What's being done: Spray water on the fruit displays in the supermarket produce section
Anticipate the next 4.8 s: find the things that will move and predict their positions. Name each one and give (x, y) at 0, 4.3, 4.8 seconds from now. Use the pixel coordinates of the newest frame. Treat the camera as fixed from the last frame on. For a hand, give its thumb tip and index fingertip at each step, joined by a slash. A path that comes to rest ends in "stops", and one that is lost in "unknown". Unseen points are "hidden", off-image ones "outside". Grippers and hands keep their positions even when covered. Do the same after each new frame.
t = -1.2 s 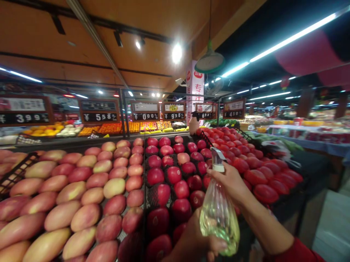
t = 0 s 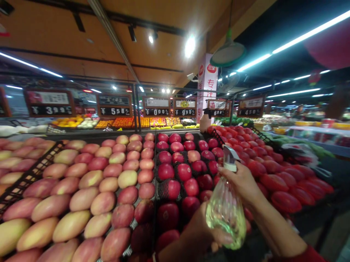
clear yellow spray bottle: (226, 204) (143, 213) (167, 204)
right hand: (218, 166)/(221, 168) (128, 181)/(134, 172) (154, 175)/(161, 169)

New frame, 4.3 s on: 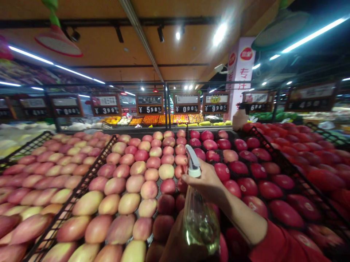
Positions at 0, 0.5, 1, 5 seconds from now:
clear yellow spray bottle: (200, 209) (223, 205) (245, 209) (171, 222)
right hand: (182, 176)/(184, 167) (206, 173)/(209, 168) (230, 173)/(232, 171) (172, 186)/(179, 188)

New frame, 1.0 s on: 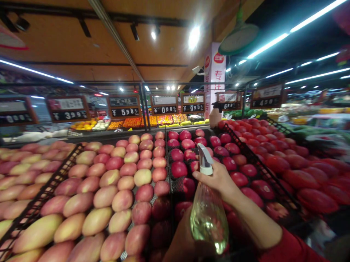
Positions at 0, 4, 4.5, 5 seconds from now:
clear yellow spray bottle: (208, 205) (134, 235) (128, 227) (115, 229)
right hand: (194, 172)/(197, 169) (137, 195)/(147, 195) (130, 189)/(139, 189) (111, 190)/(121, 192)

